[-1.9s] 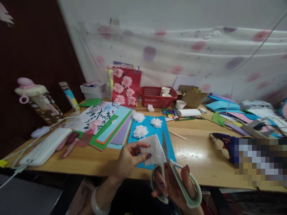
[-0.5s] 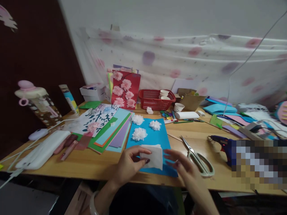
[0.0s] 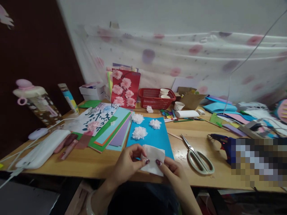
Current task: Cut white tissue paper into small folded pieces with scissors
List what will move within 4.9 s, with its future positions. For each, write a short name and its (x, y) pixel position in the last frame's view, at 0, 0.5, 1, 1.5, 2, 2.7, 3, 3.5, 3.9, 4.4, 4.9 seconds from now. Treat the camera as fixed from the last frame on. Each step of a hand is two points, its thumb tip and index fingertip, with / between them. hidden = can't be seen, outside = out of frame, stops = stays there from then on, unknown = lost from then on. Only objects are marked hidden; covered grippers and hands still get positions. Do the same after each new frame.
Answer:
folded white tissue paper: (153, 160) (152, 164) (154, 157) (153, 156) (155, 152) (152, 153) (152, 154) (153, 154) (155, 152) (153, 151) (153, 150)
left hand: (150, 161)/(145, 158) (148, 154)/(139, 146) (150, 151)/(138, 149) (151, 153)/(137, 152) (154, 157)/(149, 154) (147, 156)/(145, 157) (146, 157)/(147, 154) (148, 156)/(147, 152) (152, 155)/(143, 152) (151, 152)/(149, 149) (148, 149)/(150, 148)
right hand: (156, 161)/(149, 156) (162, 163)/(156, 161) (163, 162)/(156, 158) (162, 164)/(154, 163) (163, 166)/(155, 166) (160, 167)/(151, 168) (161, 167)/(152, 169) (161, 167)/(153, 172) (163, 163)/(160, 166) (160, 162)/(156, 168) (160, 163)/(155, 168)

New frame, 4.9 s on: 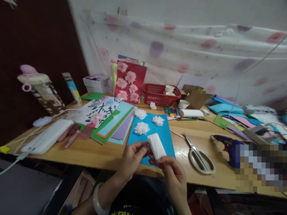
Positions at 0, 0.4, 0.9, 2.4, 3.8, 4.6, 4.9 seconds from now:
folded white tissue paper: (157, 146) (155, 147) (154, 146) (156, 144) (160, 152) (154, 144) (152, 144)
left hand: (152, 145)/(154, 144) (149, 145)/(153, 142) (153, 146)/(154, 144) (147, 141)/(151, 138) (154, 147)/(156, 147) (149, 142)/(151, 138) (147, 141)/(151, 135)
right hand: (163, 160)/(158, 163) (160, 161)/(153, 163) (160, 162)/(152, 164) (161, 147)/(156, 143) (157, 149)/(155, 151) (161, 149)/(156, 145) (158, 150)/(153, 146)

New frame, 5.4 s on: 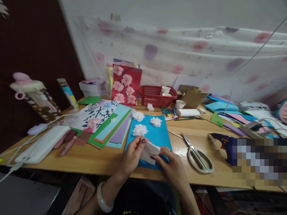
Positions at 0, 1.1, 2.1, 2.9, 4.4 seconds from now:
folded white tissue paper: (150, 151) (152, 148) (152, 148) (151, 149) (154, 148)
left hand: (145, 138)/(148, 143) (148, 142)/(149, 137) (149, 152)/(146, 136) (146, 152)/(144, 139) (145, 143)/(147, 142)
right hand: (153, 155)/(153, 157) (155, 150)/(154, 149) (153, 151)/(150, 150) (152, 152)/(149, 153) (163, 152)/(161, 153)

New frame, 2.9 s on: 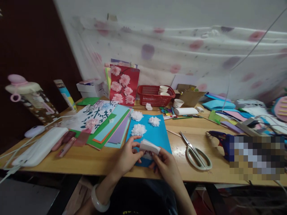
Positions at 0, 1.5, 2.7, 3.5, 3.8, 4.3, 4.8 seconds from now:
folded white tissue paper: (150, 148) (153, 147) (150, 146) (141, 140) (135, 135) (130, 133) (133, 135)
large scissors with pale green handles: (194, 150) (194, 150) (194, 150) (192, 150) (192, 149) (183, 157) (160, 175)
left hand: (145, 152)/(143, 139) (144, 143)/(146, 142) (149, 146)/(148, 145) (138, 144)/(137, 142) (134, 136)/(132, 139) (129, 137)/(130, 136) (132, 138)/(131, 137)
right hand: (151, 151)/(148, 152) (161, 151)/(159, 152) (157, 154)/(152, 155) (195, 154)/(196, 153) (194, 153)/(196, 156) unknown

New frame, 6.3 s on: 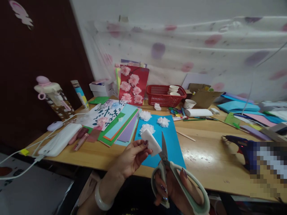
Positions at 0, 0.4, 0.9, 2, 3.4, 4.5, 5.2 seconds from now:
folded white tissue paper: (152, 143) (150, 140) (148, 140) (156, 150) (161, 157) (162, 163) (159, 149)
large scissors with pale green handles: (171, 173) (169, 172) (167, 171) (170, 174) (213, 160) stops
left hand: (147, 143)/(145, 143) (151, 140)/(145, 142) (148, 138)/(143, 142) (156, 147)/(152, 150) (158, 155)/(152, 155) (161, 162)/(155, 159) (165, 156)/(159, 136)
right hand: (179, 168)/(161, 176) (176, 168)/(158, 176) (166, 171)/(161, 178) (174, 173)/(158, 170) (183, 157)/(177, 153) (165, 160)/(163, 162) (164, 157)/(159, 151)

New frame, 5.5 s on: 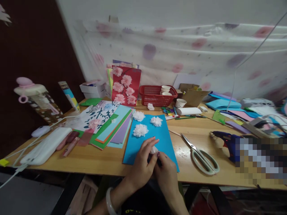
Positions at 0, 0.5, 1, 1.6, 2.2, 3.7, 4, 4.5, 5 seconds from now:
folded white tissue paper: (154, 150) (155, 153) (149, 159) (155, 162) (154, 157) (156, 156) stops
left hand: (156, 153)/(159, 141) (156, 159)/(151, 135) (153, 152)/(150, 137) (153, 158)/(158, 148) (151, 154)/(150, 141) (152, 149)/(159, 148) (155, 149)/(156, 151) (154, 149)/(153, 147) (154, 154)/(154, 148)
right hand: (155, 156)/(150, 155) (155, 158)/(148, 153) (149, 159)/(144, 162) (155, 157)/(149, 154) (158, 157)/(157, 158) (160, 153)/(157, 154) (159, 153)/(157, 153) (160, 153)/(157, 150) (159, 154)/(157, 149)

